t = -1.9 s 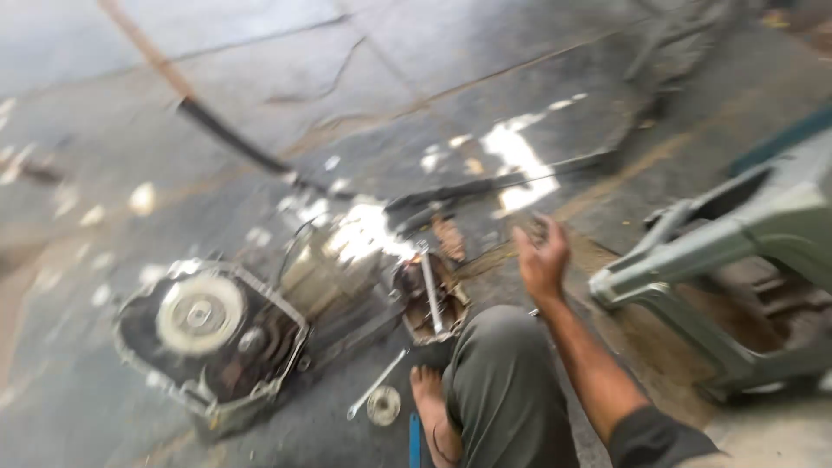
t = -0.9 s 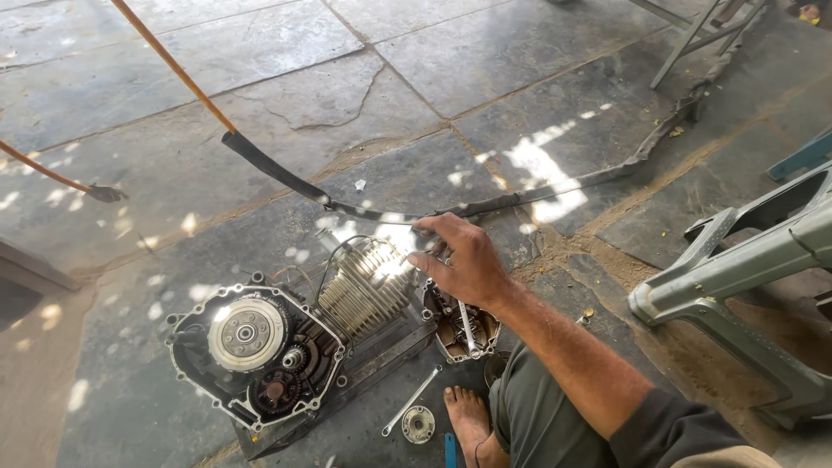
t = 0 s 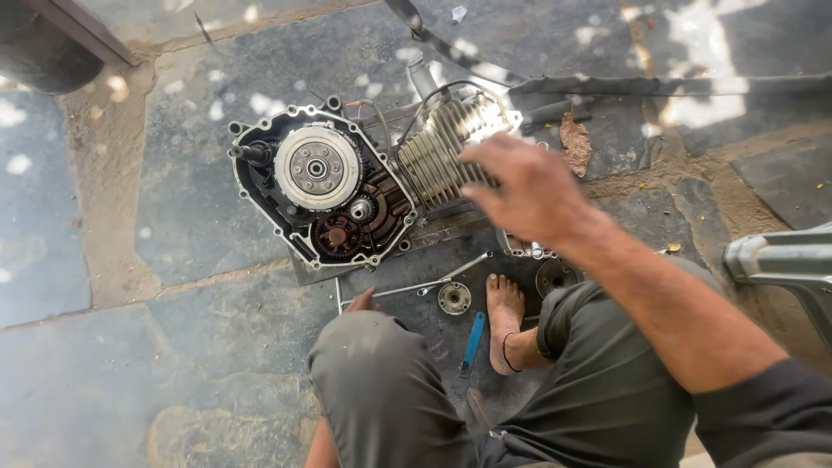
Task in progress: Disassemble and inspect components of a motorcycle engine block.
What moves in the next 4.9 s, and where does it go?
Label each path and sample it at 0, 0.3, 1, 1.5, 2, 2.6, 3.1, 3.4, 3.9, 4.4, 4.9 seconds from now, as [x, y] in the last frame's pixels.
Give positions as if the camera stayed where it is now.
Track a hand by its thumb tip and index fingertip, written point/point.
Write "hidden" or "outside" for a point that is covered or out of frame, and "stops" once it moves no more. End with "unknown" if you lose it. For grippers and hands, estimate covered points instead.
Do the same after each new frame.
left hand: [377, 307]/[377, 284] [321, 298]/[313, 286] [332, 226]/[326, 211] [318, 205]/[283, 170] [298, 183]/[293, 161] unknown
right hand: [462, 193]/[461, 162] [425, 235]/[409, 203] [418, 225]/[419, 219] [415, 230]/[420, 230] [412, 236]/[416, 227] [439, 196]/[427, 175] outside outside [424, 270]/[420, 241] [446, 276]/[431, 233] [462, 268]/[444, 221]

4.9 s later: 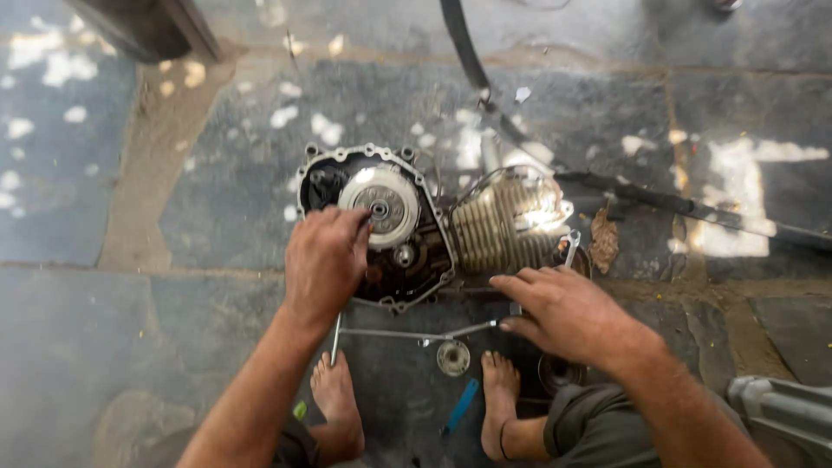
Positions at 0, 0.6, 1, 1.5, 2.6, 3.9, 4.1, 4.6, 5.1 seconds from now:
left hand: [370, 228]/[365, 213] [371, 223]/[359, 225] [322, 195]/[312, 162] [328, 199]/[321, 168] [362, 264]/[355, 227] [391, 281]/[381, 272] [390, 277]/[384, 270] [389, 284]/[368, 271] [373, 283]/[360, 271]
right hand: [505, 328]/[493, 278] [513, 329]/[499, 276] [515, 326]/[502, 277] [519, 328]/[506, 278] [515, 315]/[504, 268] [520, 321]/[508, 272] [518, 321]/[504, 273] [506, 318]/[498, 276] [469, 307]/[467, 281]

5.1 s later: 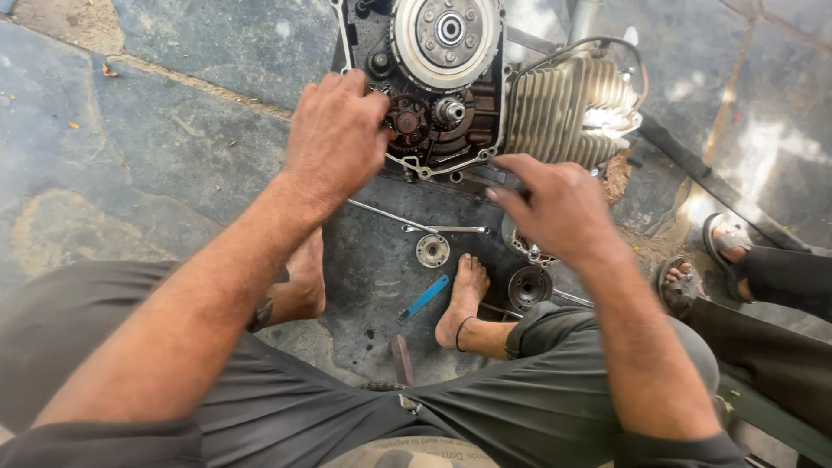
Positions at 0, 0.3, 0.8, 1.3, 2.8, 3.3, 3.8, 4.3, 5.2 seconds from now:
left hand: [384, 134]/[373, 112] [371, 119]/[369, 111] [368, 109]/[370, 110] [360, 89]/[364, 90] unknown
right hand: [489, 199]/[495, 170] [422, 164]/[425, 152] [391, 143]/[399, 140] [396, 127]/[405, 120] unknown

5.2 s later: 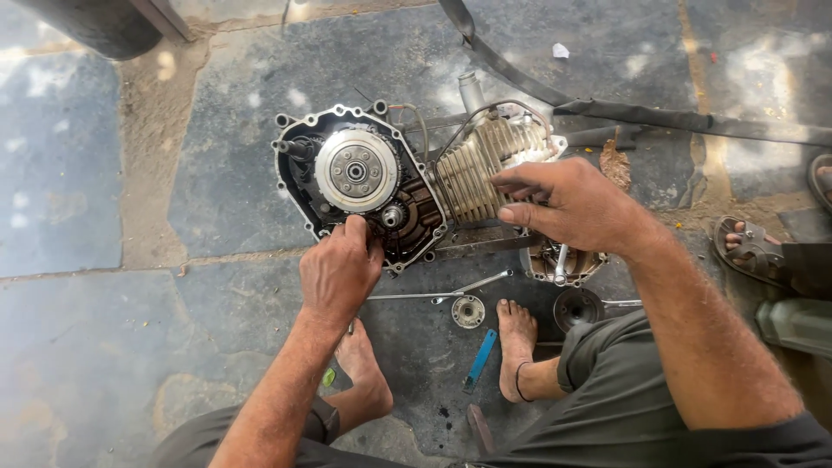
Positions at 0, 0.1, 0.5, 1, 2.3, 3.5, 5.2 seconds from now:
large silver ring spanner: [624, 303] [624, 303] [624, 303] [624, 303] [624, 303] [624, 303] [607, 297]
left hand: [378, 239]/[359, 237] [380, 242]/[358, 239] [303, 184]/[289, 189] [294, 154]/[282, 130] [319, 200]/[295, 159] [349, 234]/[326, 180] unknown
right hand: [503, 217]/[495, 181] [505, 217]/[498, 180] [511, 217]/[505, 180] [504, 223]/[502, 182] [541, 205]/[540, 160] [504, 158]/[528, 154] [583, 290]/[582, 302]

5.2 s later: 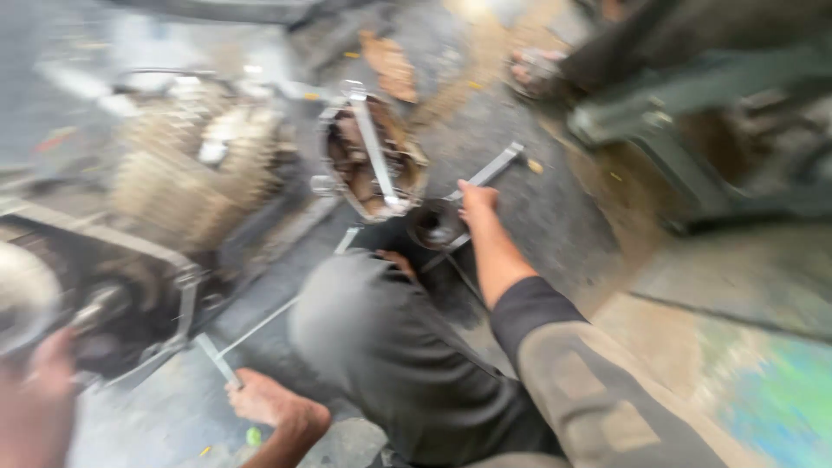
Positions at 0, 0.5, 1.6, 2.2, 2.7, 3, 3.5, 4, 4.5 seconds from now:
large silver ring spanner: [486, 173] [502, 120] [281, 199] [259, 203] [243, 231] [251, 241] [259, 221] stops
right hand: [462, 181]/[468, 192] [488, 144]/[493, 144] [302, 206]/[286, 187] [276, 216]/[263, 187] [251, 225]/[247, 208] [253, 207]/[232, 227] [253, 204]/[251, 228] [250, 217]/[266, 224] [278, 231]/[270, 200]

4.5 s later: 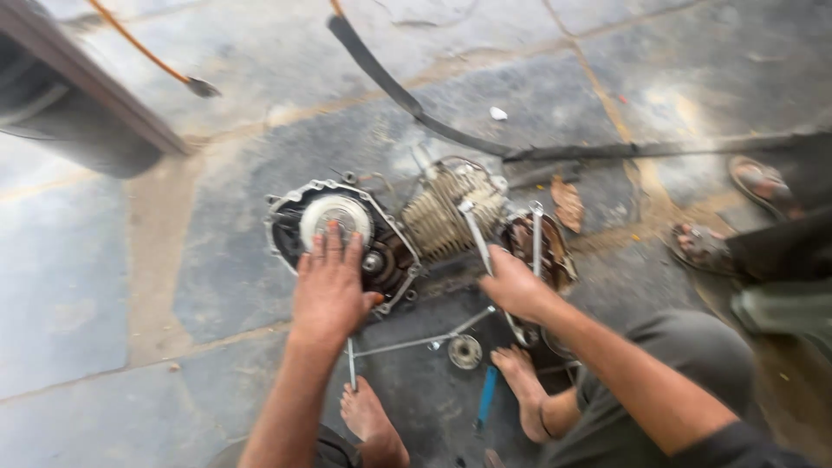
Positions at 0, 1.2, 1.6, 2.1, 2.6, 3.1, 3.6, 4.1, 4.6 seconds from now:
large silver ring spanner: [487, 264] [496, 266] [485, 271] [464, 256] [460, 248] [476, 263] [414, 244] [419, 233] [440, 217]
left hand: [380, 301]/[354, 232] [526, 358]/[458, 282] [532, 358]/[457, 271] [559, 366]/[497, 280] [575, 343]/[540, 255] [437, 319]/[423, 284] [406, 278]/[378, 251] [371, 260]/[359, 244] [403, 228]/[400, 215]
right hand: [484, 280]/[484, 259] [492, 289]/[512, 229] [479, 283]/[499, 231] [459, 269]/[479, 236] [465, 275]/[468, 264] [465, 238]/[457, 245] [429, 230]/[412, 228] [431, 281]/[431, 281] [426, 285]/[432, 265]

